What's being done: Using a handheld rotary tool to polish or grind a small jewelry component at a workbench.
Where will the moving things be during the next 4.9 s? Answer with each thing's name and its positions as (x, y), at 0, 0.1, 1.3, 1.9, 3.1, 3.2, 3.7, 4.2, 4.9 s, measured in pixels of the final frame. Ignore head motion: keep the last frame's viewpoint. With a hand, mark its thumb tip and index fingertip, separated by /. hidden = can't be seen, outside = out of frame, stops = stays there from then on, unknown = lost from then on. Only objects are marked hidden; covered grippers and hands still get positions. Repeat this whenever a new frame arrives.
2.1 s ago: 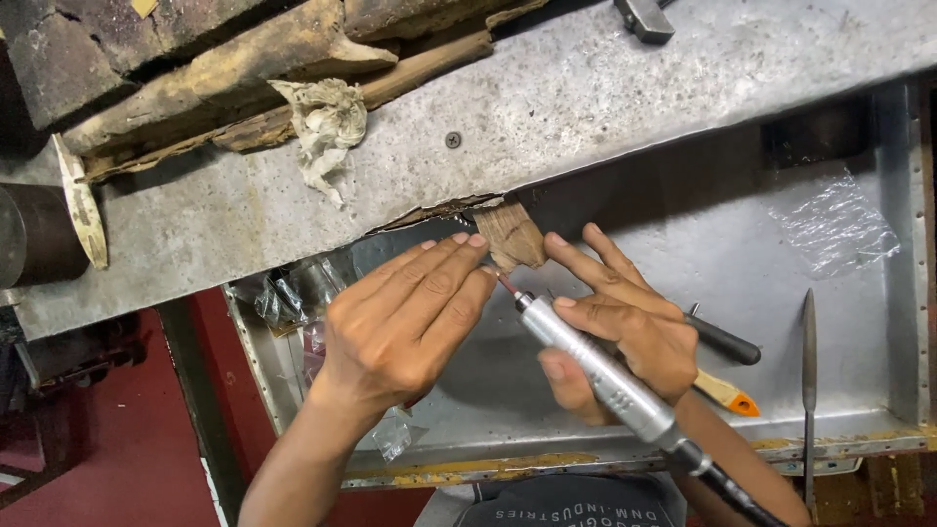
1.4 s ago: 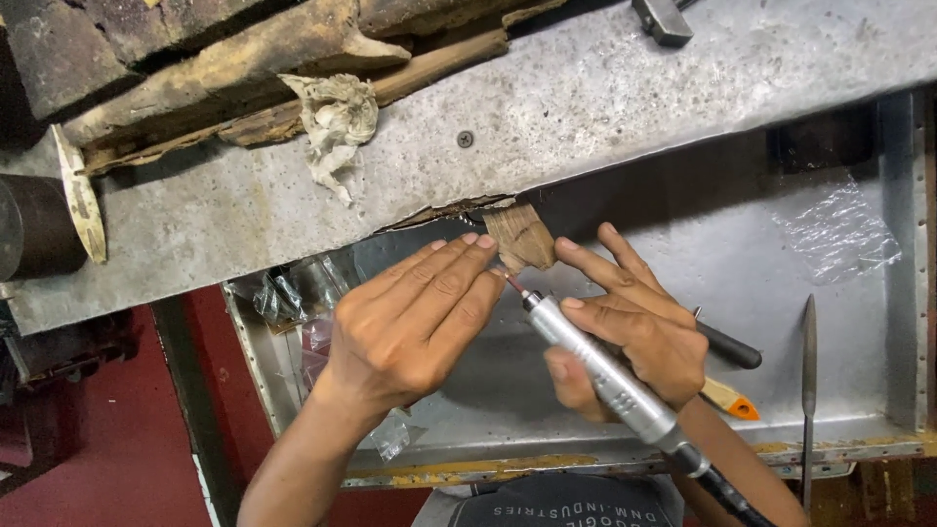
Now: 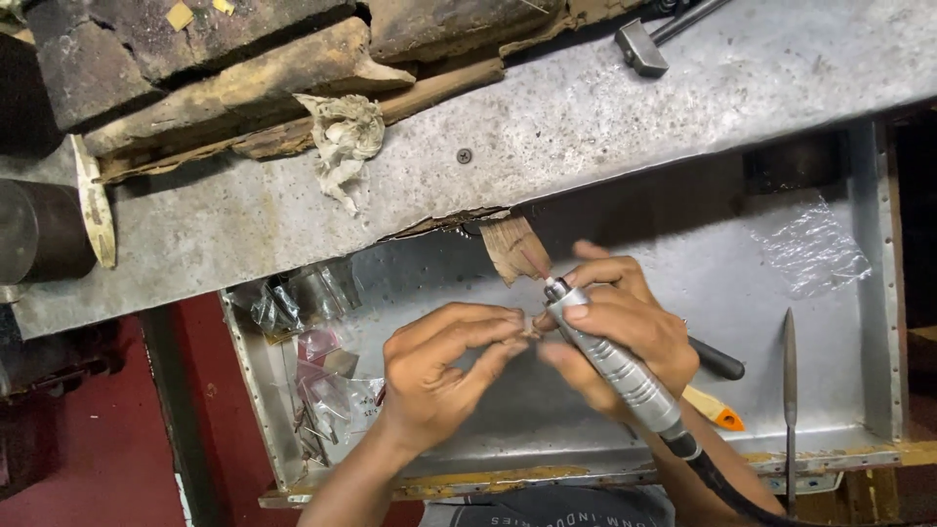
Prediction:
silver rotary tool handpiece: (618, 366) (615, 373) (581, 389) (579, 386) (589, 389) (585, 390) stops
small gold jewelry piece: (529, 334) (498, 309) (500, 294) (500, 292) (493, 302) (494, 295) stops
left hand: (523, 344)/(516, 321) (505, 317)/(495, 302) (496, 291)/(495, 285) (499, 290)/(496, 287) (494, 299)/(488, 291) (496, 293)/(487, 284) (501, 292)/(493, 290) stops
right hand: (542, 346)/(573, 317) (566, 375)/(577, 308) (548, 383)/(552, 332) (550, 374)/(559, 333) (557, 379)/(572, 331) (552, 379)/(567, 331) (548, 369)/(556, 327) stops

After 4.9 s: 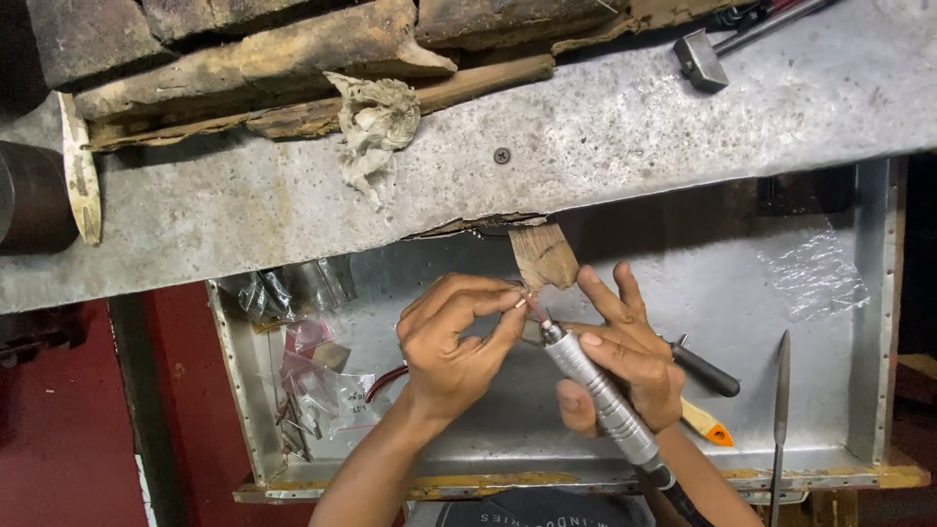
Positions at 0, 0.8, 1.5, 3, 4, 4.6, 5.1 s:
silver rotary tool handpiece: (603, 401) (604, 400) (645, 400) (595, 400) (588, 404) (598, 394) (598, 395)
small gold jewelry piece: (523, 300) (523, 300) (552, 353) (513, 297) stops
left hand: (524, 297)/(516, 298) (522, 294)/(516, 299) (556, 361)/(550, 337) (509, 294)/(505, 290) (507, 299)/(506, 293) (515, 291)/(508, 290) (514, 292)/(506, 291)
right hand: (565, 387)/(578, 337) (569, 383)/(579, 338) (581, 356)/(616, 364) (559, 390)/(576, 344) (549, 397)/(569, 351) (561, 384)/(587, 341) (562, 384)/(585, 341)

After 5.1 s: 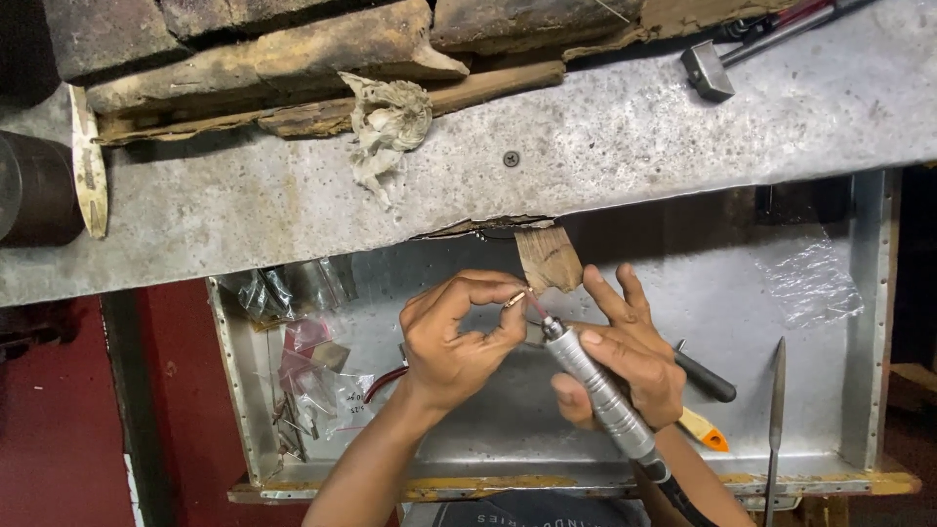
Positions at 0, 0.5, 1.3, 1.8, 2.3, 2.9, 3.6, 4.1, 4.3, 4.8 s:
silver rotary tool handpiece: (600, 395) (641, 405) (604, 403) (595, 392) (591, 394) (615, 402) (604, 394) (598, 401) (607, 389) (661, 382)
small gold jewelry piece: (515, 299) (558, 364) (519, 302) (518, 307) (519, 304) (512, 299) (511, 305) (511, 303) (514, 309) (568, 361)
left hand: (517, 293)/(510, 291) (546, 366)/(544, 359) (523, 322)/(508, 305) (525, 325)/(511, 307) (526, 323)/(511, 309) (508, 314)/(502, 292) (500, 309)/(511, 294) (497, 306)/(510, 293) (505, 315)/(510, 292) (577, 393)/(552, 352)
right hand: (565, 384)/(589, 341) (572, 384)/(607, 366) (558, 401)/(589, 345) (551, 383)/(577, 341) (550, 388)/(572, 340) (578, 401)/(592, 343) (570, 387)/(581, 340) (564, 396)/(571, 336) (576, 382)/(587, 328) (591, 358)/(629, 338)

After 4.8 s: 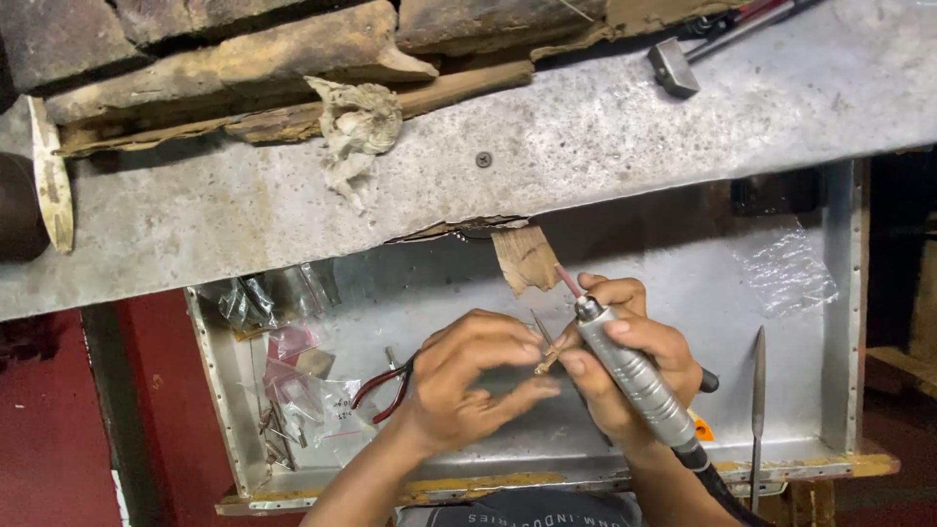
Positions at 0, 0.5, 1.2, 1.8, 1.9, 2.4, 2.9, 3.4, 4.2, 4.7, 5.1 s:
silver rotary tool handpiece: (638, 378) (632, 379) (595, 393) (592, 395) (591, 396) (590, 396) (588, 398) (586, 395) (586, 398) (581, 389) (583, 391)
small gold jewelry piece: (548, 360) (543, 363) (506, 306) (506, 307) (506, 306) (505, 306) (504, 304) (502, 303) (501, 292) stops
left hand: (558, 392)/(532, 352) (539, 383)/(548, 340) (494, 326)/(510, 279) (495, 328)/(509, 279) (497, 326)/(510, 280) (492, 323)/(507, 278) (490, 320)/(507, 280) (490, 322)/(507, 280) (498, 302)/(455, 296) stops
right hand: (570, 356)/(606, 335) (567, 361)/(597, 332) (564, 391)/(573, 344) (561, 394)/(566, 347) (561, 401)/(564, 347) (558, 396)/(561, 347) (553, 406)/(557, 344) (544, 401)/(555, 342) (552, 390)/(566, 345) (549, 379)/(567, 333) (553, 382)/(568, 338)

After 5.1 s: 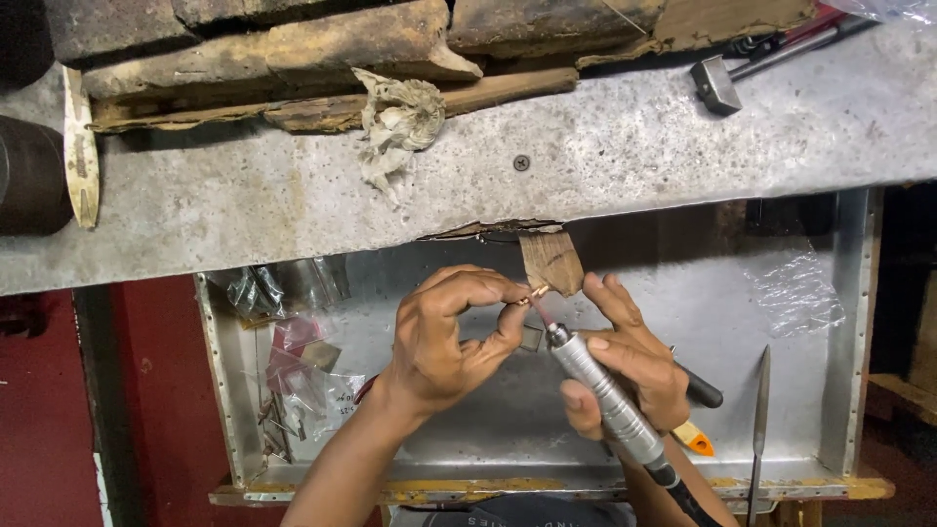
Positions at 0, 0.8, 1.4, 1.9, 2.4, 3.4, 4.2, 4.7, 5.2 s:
silver rotary tool handpiece: (606, 398) (604, 383) (611, 397) (612, 396) (609, 390) (600, 400) (651, 396) (655, 400) (616, 394)
small gold jewelry piece: (533, 296) (537, 295) (537, 294) (536, 293) (536, 293) (535, 292) (566, 365) (563, 358) (540, 285)
left hand: (528, 303)/(490, 295) (532, 301)/(496, 296) (530, 297)/(500, 292) (521, 295)/(503, 291) (522, 293)/(503, 295) (521, 291)/(499, 290) (540, 360)/(559, 359) (555, 356)/(552, 351) (526, 288)/(522, 285)
right hand: (576, 388)/(593, 344) (563, 374)/(597, 333) (583, 385)/(604, 346) (572, 376)/(596, 344) (565, 373)/(593, 339) (555, 387)/(587, 350) (580, 379)/(629, 359) (593, 397)/(631, 364) (584, 383)/(604, 342)

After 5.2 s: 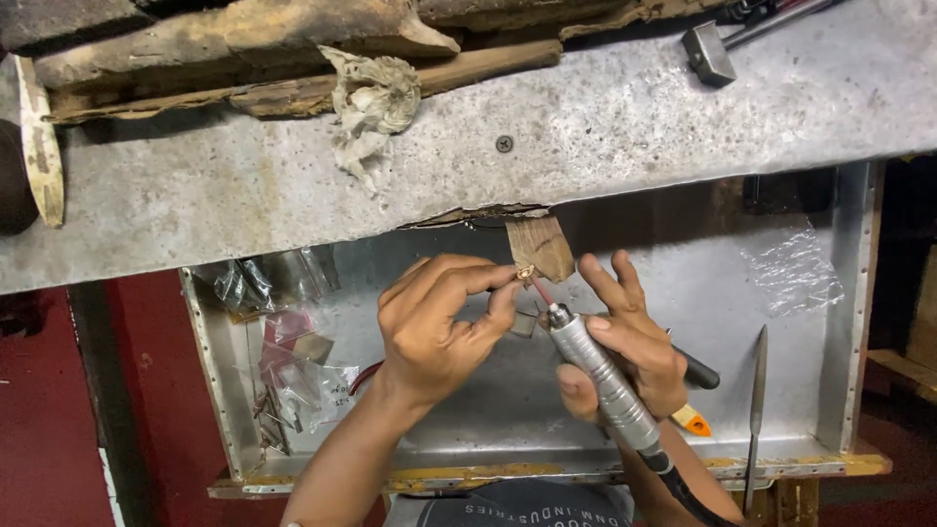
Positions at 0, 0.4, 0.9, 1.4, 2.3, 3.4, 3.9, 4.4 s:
silver rotary tool handpiece: (605, 384) (589, 372) (612, 381) (585, 368) (592, 372) (590, 376) (590, 372) (592, 368)
right hand: (572, 374)/(592, 331) (542, 362)/(575, 322) (581, 372)/(605, 335) (532, 353)/(570, 319) (534, 355)/(573, 319) (537, 363)/(572, 326) (534, 356)/(573, 322) (538, 354)/(576, 317)

